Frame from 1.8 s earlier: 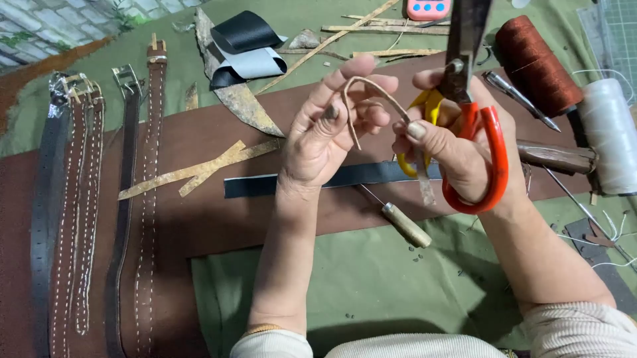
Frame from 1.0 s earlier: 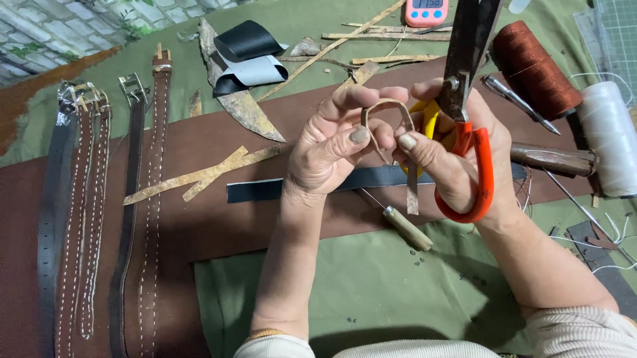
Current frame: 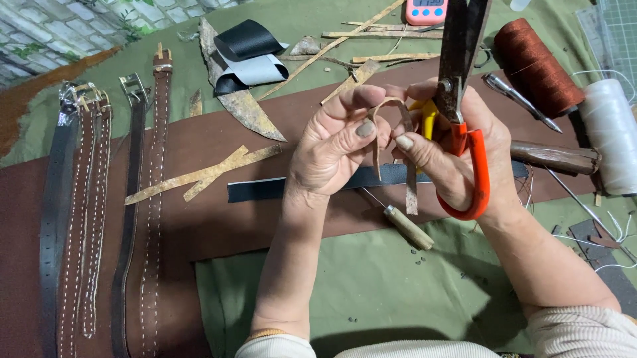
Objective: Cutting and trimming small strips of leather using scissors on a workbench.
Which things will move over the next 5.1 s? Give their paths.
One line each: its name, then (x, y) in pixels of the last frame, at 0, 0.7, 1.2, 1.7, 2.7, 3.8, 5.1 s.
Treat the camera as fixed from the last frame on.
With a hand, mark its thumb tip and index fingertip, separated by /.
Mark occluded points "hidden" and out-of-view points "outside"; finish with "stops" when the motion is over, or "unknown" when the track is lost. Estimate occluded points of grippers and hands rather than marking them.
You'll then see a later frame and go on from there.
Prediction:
scissors with orange and yellow handles: (451, 113) (458, 97) (437, 112) (400, 126) (417, 110) (477, 86) (517, 113)
narrow tan leather strip: (398, 101) (377, 84) (365, 84) (363, 93) (323, 117) (367, 88) (470, 118)
left hand: (371, 124)/(379, 100) (353, 110)/(356, 79) (359, 102)/(350, 71) (363, 104)/(349, 69) (344, 121)/(345, 118) (388, 112)/(391, 92) (319, 266)/(322, 263)
right hand: (398, 137)/(413, 100) (409, 124)/(425, 85) (386, 142)/(403, 97) (367, 147)/(376, 105) (383, 127)/(392, 87) (435, 116)/(439, 76) (522, 94)/(486, 117)

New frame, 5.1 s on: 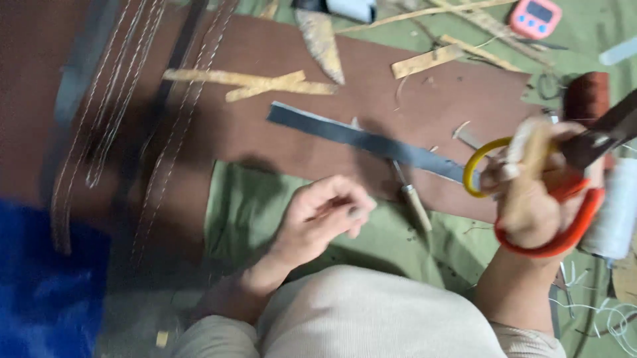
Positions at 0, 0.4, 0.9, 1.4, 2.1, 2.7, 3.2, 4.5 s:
scissors with orange and yellow handles: (575, 157) (554, 191) (521, 165) (573, 146) (529, 153) (503, 142) (498, 147) (499, 146)
narrow tan leather strip: (532, 144) (476, 168) (466, 133) (435, 111) (490, 131) (474, 145) (425, 97) (460, 94)
wide mottled tan leather piece: (426, 62) (426, 62) (426, 62) (426, 62) (426, 62) (426, 62) (426, 62) (451, 29)
left hand: (363, 211)/(365, 210) (476, 205)/(488, 176) (430, 140)/(442, 163) (419, 144)/(431, 132) (439, 183)/(440, 179) (418, 181)/(425, 171) (394, 94)/(397, 82) (436, 42)/(455, 15)
right hand: (590, 143)/(547, 149) (491, 194)/(520, 163) (475, 165)/(503, 136) (522, 143)/(552, 122) (478, 158)/(512, 124) (459, 142)/(489, 121) (465, 146)/(485, 128) (467, 148)/(481, 135)

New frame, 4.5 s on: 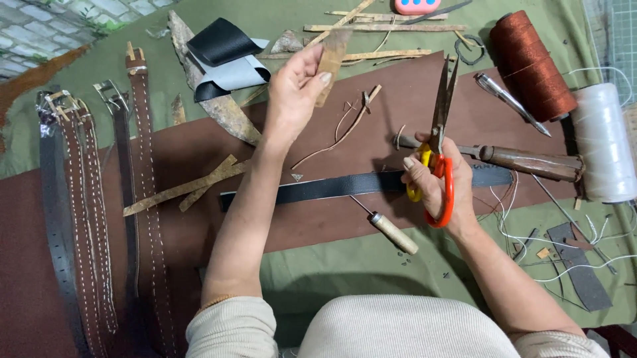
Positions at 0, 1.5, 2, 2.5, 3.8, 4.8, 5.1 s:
scissors with orange and yellow handles: (437, 144) (439, 163) (428, 192) (429, 179) (380, 181) (384, 190) (383, 181)
wide mottled tan leather piece: (330, 64) (359, 174) (359, 162) (311, 123) (340, 131) (337, 150) (339, 142)
left hand: (326, 77)/(329, 46) (382, 187)/(378, 191) (367, 165)/(367, 194) (311, 133)/(309, 122) (339, 137)/(330, 127) (335, 149)/(332, 145) (344, 146)/(346, 149)
right hand: (407, 161)/(417, 139) (397, 194)/(409, 148) (402, 182)/(405, 168) (388, 206)/(418, 142) (373, 207)/(362, 173) (378, 222)/(366, 187) (385, 206)/(366, 177)

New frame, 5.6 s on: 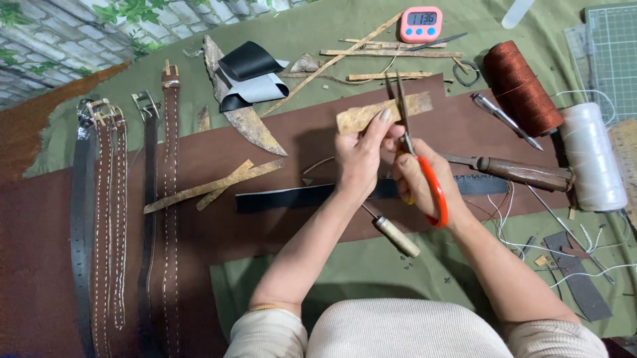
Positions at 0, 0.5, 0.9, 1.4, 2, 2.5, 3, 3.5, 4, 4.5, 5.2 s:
scissors with orange and yellow handles: (409, 147) (426, 131) (435, 128) (424, 134) (395, 155) (399, 159) (397, 160) (399, 162) (392, 149) (386, 205) (390, 211)
wide mottled tan leather piece: (382, 111) (408, 95) (401, 97) (373, 159) (241, 109) (156, 69) (168, 77) (169, 74) (184, 51) (299, 128) (336, 142)
left hand: (388, 114)/(389, 117) (422, 91)/(420, 100) (425, 94)/(423, 100) (393, 167)/(384, 144) (246, 127)/(247, 116) (152, 78)/(146, 72) (154, 86)/(155, 70) (160, 85)/(157, 75) (191, 76)/(180, 55) (316, 161)/(298, 137) (342, 176)/(331, 155)
right hand: (400, 153)/(387, 159) (416, 132)/(411, 145) (426, 124)/(417, 139) (393, 161)/(401, 127) (375, 179)/(378, 155) (386, 185)/(383, 162) (385, 185)/(384, 166) (385, 186)/(385, 167) (374, 176)/(373, 146) (370, 255)/(373, 176) (372, 246)/(373, 189)

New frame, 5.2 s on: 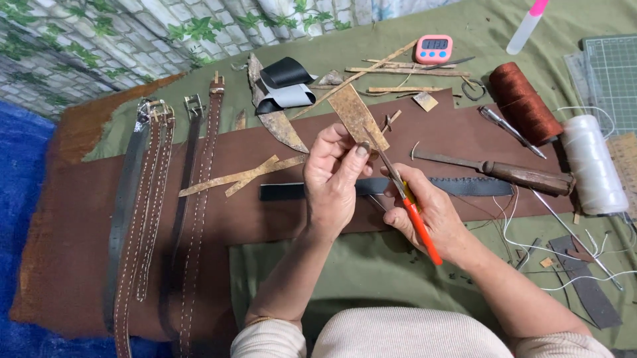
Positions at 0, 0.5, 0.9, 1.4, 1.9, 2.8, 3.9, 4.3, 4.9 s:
wide mottled tan leather piece: (357, 118) (363, 121) (365, 120) (363, 120) (359, 124) (371, 130) (371, 131) (380, 141) (382, 140)
left hand: (361, 148)/(352, 130) (366, 149)/(357, 133) (372, 148)/(362, 131) (371, 147)/(360, 130) (366, 149)/(356, 135) (371, 142)/(368, 148) (375, 141)/(370, 150) (383, 152)/(375, 160) (376, 135)/(373, 149)
right hand: (383, 216)/(387, 169) (386, 214)/(388, 173) (388, 208)/(386, 180) (386, 204)/(388, 186) (384, 206)/(384, 184) (391, 204)/(389, 180) (386, 200)/(388, 183) (391, 199)/(391, 179) (390, 197)/(393, 182)

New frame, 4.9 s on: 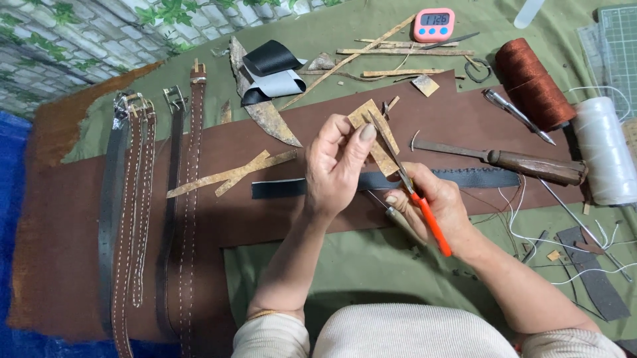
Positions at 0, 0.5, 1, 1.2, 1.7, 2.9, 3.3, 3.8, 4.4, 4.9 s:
scissors with orange and yellow handles: (407, 183) (408, 183) (406, 182) (406, 181) (407, 176) (405, 169) (406, 169) (404, 165) stops
wide mottled tan leather piece: (375, 135) (382, 146) (381, 145) (380, 145) (385, 142) (384, 136) (386, 137) (385, 134) (385, 137) (388, 140)
left hand: (368, 130)/(366, 144) (375, 140)/(368, 156) (375, 139)/(368, 156) (376, 137)/(367, 154) (380, 132)/(374, 149) (381, 126)/(378, 141) (385, 127)/(380, 143) (384, 122)/(380, 138) (387, 125)/(381, 140) (390, 128)/(382, 142)
right hand: (386, 194)/(389, 177) (388, 200)/(391, 174) (386, 193)/(387, 174) (385, 192)/(386, 175) (386, 189)/(391, 169) (383, 179)/(390, 166) (384, 179)/(398, 159) (389, 171)/(392, 170) (374, 173)/(383, 167) (385, 171)/(392, 158)

